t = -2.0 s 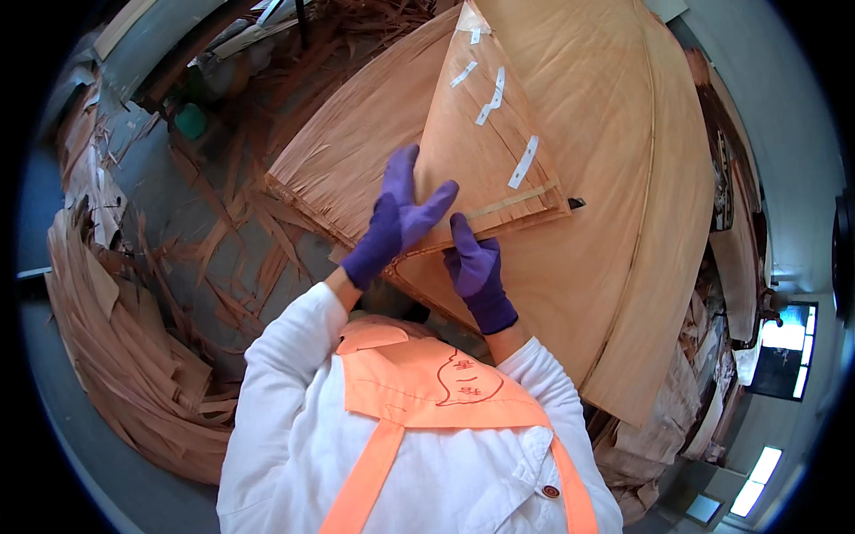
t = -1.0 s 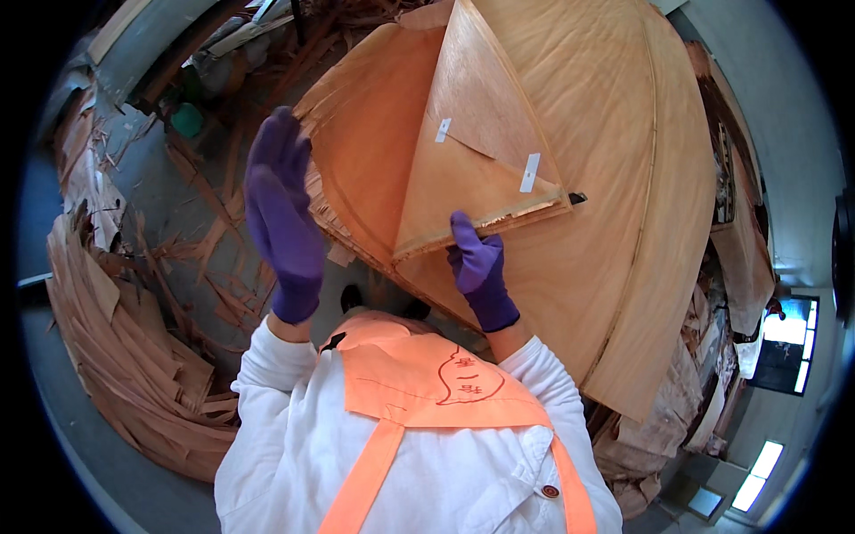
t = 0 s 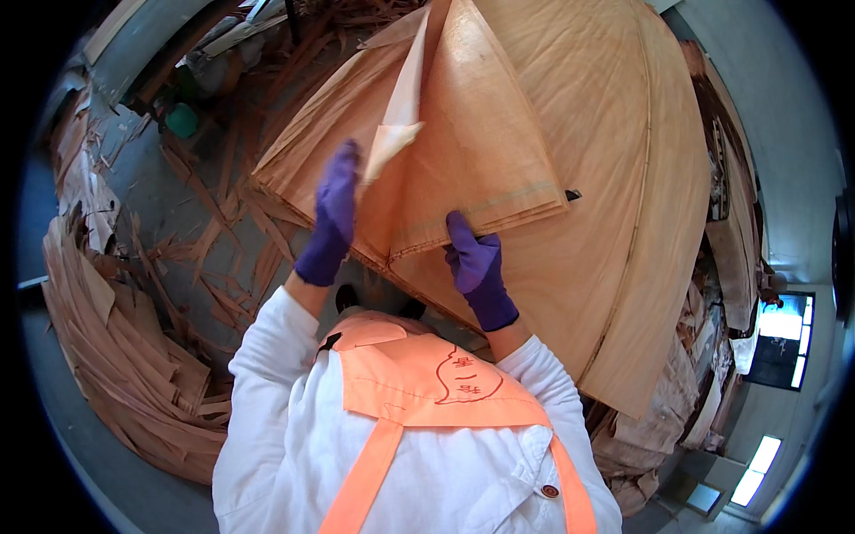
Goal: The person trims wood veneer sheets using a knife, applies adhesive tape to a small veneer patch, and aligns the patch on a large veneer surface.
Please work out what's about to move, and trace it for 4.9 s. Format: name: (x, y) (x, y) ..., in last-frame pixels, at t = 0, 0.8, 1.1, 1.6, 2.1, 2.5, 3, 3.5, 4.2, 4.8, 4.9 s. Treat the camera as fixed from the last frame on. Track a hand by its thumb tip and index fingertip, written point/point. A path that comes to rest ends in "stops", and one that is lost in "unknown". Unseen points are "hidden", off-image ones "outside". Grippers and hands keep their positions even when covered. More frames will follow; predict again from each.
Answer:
veneer sheet with two tape strips: (394, 140) (346, 147) (346, 147) hidden hidden hidden hidden hidden hidden hidden hidden
plain veneer sheet: (481, 147) (472, 135) (380, 142) (352, 146) hidden hidden hidden hidden hidden hidden hidden
plain veneer sheet: hidden hidden (478, 144) (483, 141) (356, 139) (347, 140) (347, 140) hidden hidden hidden hidden
plain veneer sheet: hidden hidden hidden hidden (478, 147) (477, 137) (478, 141) (381, 131) hidden hidden hidden
bundle of tan veneer sheets: (501, 200) (509, 202) (498, 177) (496, 174) (487, 167) (484, 163) (490, 167) (483, 155) (499, 149) (533, 163) (553, 181)
left hand: (350, 163)/(351, 143) (434, 161)/(426, 145) (330, 156)/(318, 123) (449, 176)/(421, 144) (333, 161)/(334, 135) (460, 181)/(419, 142) (440, 165)/(429, 144) (324, 149)/(320, 114) (400, 213)/(430, 193) (423, 169)/(433, 148) (449, 188)/(459, 167)
right hand: (454, 216)/(454, 230) (449, 220)/(449, 226) (451, 217)/(452, 230) (446, 221)/(444, 221) (451, 213)/(452, 226) (442, 221)/(438, 218) (444, 221)/(437, 227) (455, 226)/(453, 228) (521, 353)/(517, 337) (496, 439)/(492, 439) (496, 447)/(490, 447)

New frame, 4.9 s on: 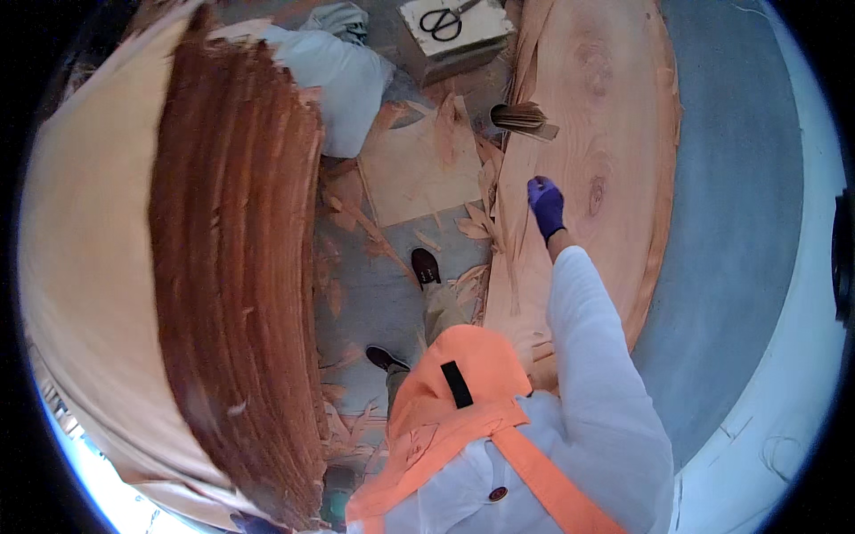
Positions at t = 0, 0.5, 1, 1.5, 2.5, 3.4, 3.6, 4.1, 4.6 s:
wooden-handled knife: (185, 510) (185, 510) (185, 510) (185, 510) (185, 510) (185, 510) (185, 510) (201, 482) outside
small narrow veneer strip: hidden (532, 135) (537, 135) (533, 134) (428, 357) (310, 525) (310, 525) (309, 517) (311, 529)
bundle of tan veneer sheets: (180, 497) hidden hidden hidden (191, 469) (232, 445) outside stops
left hand: (239, 502)/(226, 500) (233, 463)/(220, 460) (234, 461)/(222, 459) (232, 466)/(220, 463) (249, 511)/(237, 509) outside/(297, 532) (323, 527)/(318, 517) (314, 507)/(315, 498) outside
right hand: (531, 179)/(534, 181) (545, 151)/(550, 145) (566, 148)/(567, 149) (553, 150)/(555, 149) (557, 278)/(546, 263) (325, 514)/(320, 499) (267, 519)/(258, 506) (210, 484)/(200, 468) outside

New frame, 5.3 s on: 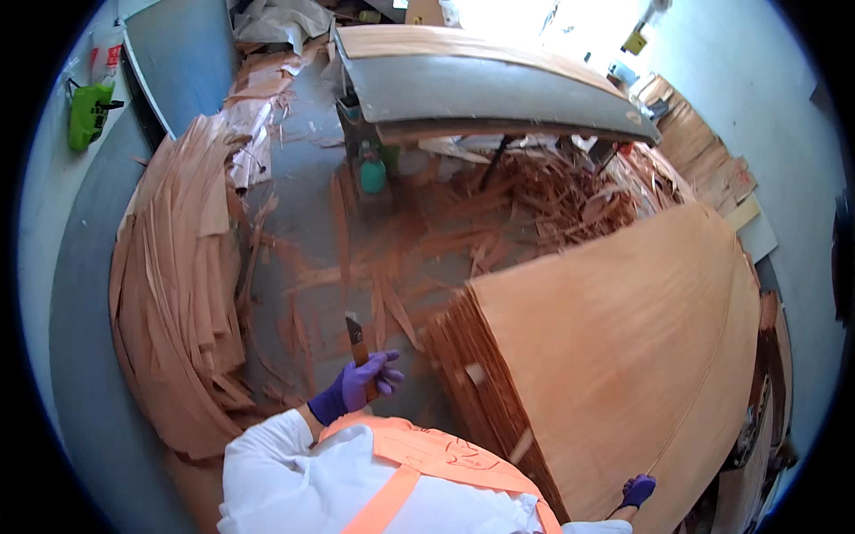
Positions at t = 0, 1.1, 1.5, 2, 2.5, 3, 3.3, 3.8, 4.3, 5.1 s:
wooden-handled knife: (361, 354) (179, 246) (261, 93) (329, 46) (333, 41) (335, 42) (334, 43) (317, 42) (339, 36) (342, 30)
long thin bamboo stick: (675, 430) (490, 49) (421, 39) (368, 23) (366, 23) (368, 22) (382, 16) (333, 33) stops
large veneer sheet with a slot hole: (481, 48) (481, 48) (481, 48) (481, 48) (481, 48) (411, 77) (413, 49) (413, 47) (391, 15) (396, 23)
left hand: (378, 358)/(395, 358) (185, 240)/(189, 245) (266, 102)/(269, 103) (329, 52)/(333, 60) (334, 45)/(335, 54) (333, 45)/(334, 54) (331, 47)/(331, 55) (317, 47)/(321, 50) (336, 41)/(340, 46) (335, 34)/(341, 37)
right hand: (640, 474)/(637, 477) (479, 110)/(478, 111) (414, 79)/(411, 80) (371, 55)/(373, 59) (400, 67)/(404, 73) (389, 45)/(395, 49) (386, 15)/(389, 16) (374, 30)/(380, 31) (363, 17)/(367, 20) (364, 40)/(365, 43)

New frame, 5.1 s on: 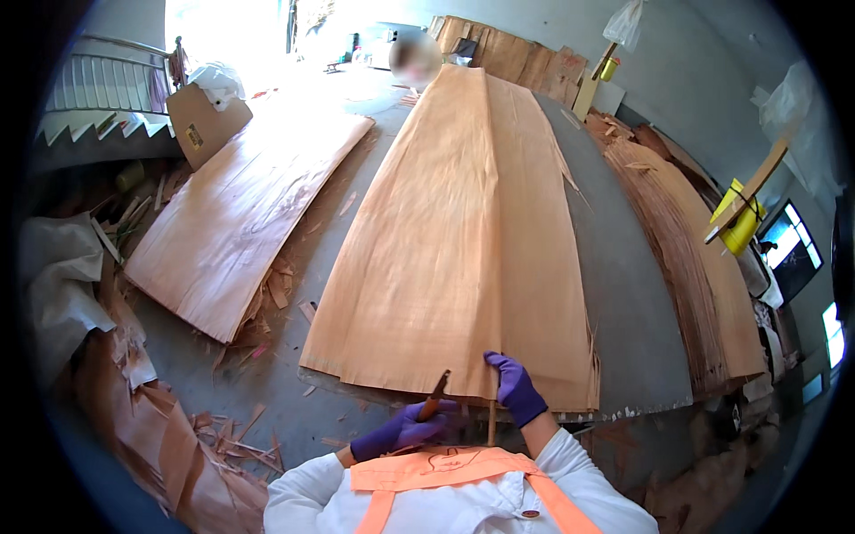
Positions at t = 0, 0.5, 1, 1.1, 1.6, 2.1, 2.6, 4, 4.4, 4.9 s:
wooden-handled knife: (434, 396) (372, 381) (328, 382) (315, 397) (344, 475) (379, 410) (358, 417) (405, 407) (490, 431) (546, 420)
long thin bamboo stick: (492, 422) (484, 423) (606, 388) (613, 394) (642, 417) (659, 431) (653, 458) (680, 435) (703, 429) (724, 421)
large veneer sheet with a slot hole: (427, 234) (418, 231) (442, 231) (455, 234) (548, 306) (539, 291) (524, 285) (579, 286) (628, 302) (653, 310)
left hand: (443, 422)/(454, 407) (384, 403)/(394, 395) (354, 396)/(361, 382) (341, 401)/(347, 384) (360, 464)/(352, 441) (404, 407)/(398, 390) (385, 412)/(380, 396) (431, 404)/(424, 388) (509, 421)/(502, 408) (562, 414)/(553, 403)
right hand: (487, 355)/(482, 353) (499, 325)/(492, 323) (605, 280)/(592, 275) (628, 301)/(614, 289) (674, 379)/(660, 376) (656, 369)/(647, 370) (652, 395)/(646, 396) (672, 383)/(664, 385) (692, 382)/(686, 384) (714, 383)/(707, 384)

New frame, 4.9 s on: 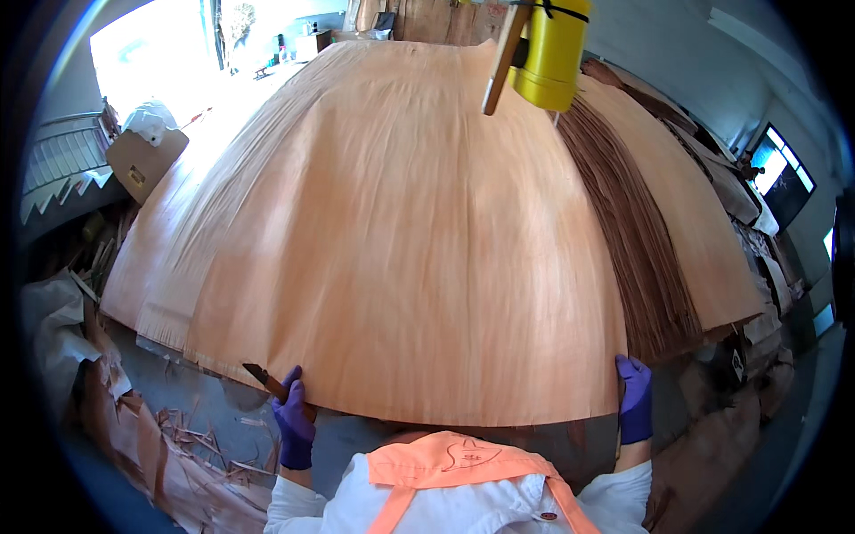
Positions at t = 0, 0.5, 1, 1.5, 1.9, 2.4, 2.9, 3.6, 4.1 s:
wooden-handled knife: (274, 387) (350, 384) (431, 365) (443, 339) (435, 343) (429, 341) (435, 338) (571, 374) (589, 505)
long thin bamboo stick: (619, 445) (638, 416) (651, 395) (622, 393) (599, 391) (592, 321) (591, 260) (425, 202) (425, 202)
large veneer sheet with a slot hole: (427, 240) (509, 239) (502, 236) (514, 245) (489, 240) (520, 241) (515, 246) stops
left hand: (298, 385)/(298, 371) (377, 384)/(374, 371) (447, 381)/(446, 376) (434, 345)/(428, 329) (427, 349)/(422, 331) (423, 347)/(419, 331) (429, 344)/(422, 333) (548, 389)/(561, 364) (569, 360)/(581, 345)
right hand: (621, 357)/(612, 357) (654, 340)/(649, 343) (654, 326)/(650, 331) (660, 362)/(656, 362) (604, 396)/(602, 403) (616, 421)/(612, 429) (617, 427)/(612, 435) (569, 396)/(557, 382) (586, 501)/(581, 496)

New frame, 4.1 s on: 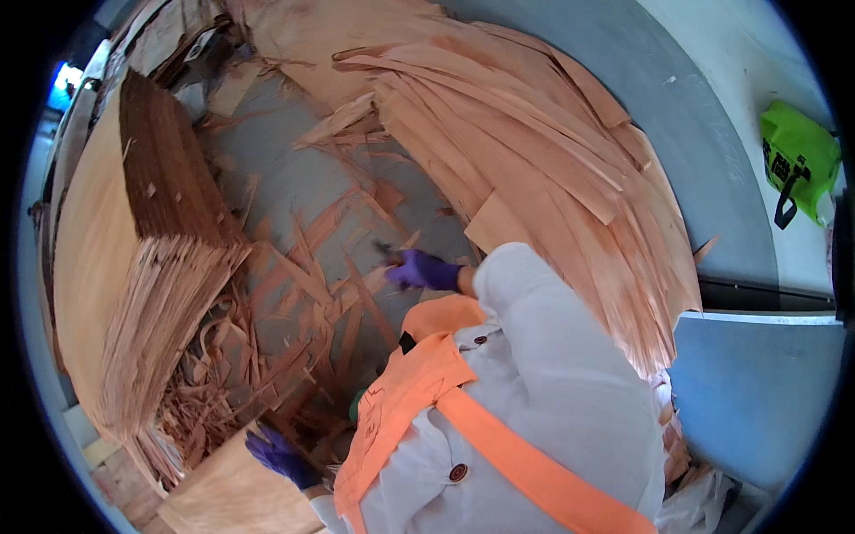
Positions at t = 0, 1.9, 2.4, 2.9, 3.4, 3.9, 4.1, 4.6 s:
wooden-handled knife: (391, 255) hidden hidden hidden (114, 440) (129, 436) (137, 446) (183, 450)
left hand: (274, 433)/(255, 430) (220, 428)/(220, 432) (198, 461)/(199, 462) (176, 472)/(177, 473) (174, 489)/(176, 490) (178, 513)/(181, 513) (181, 521)/(183, 521) (195, 525)/(198, 530)

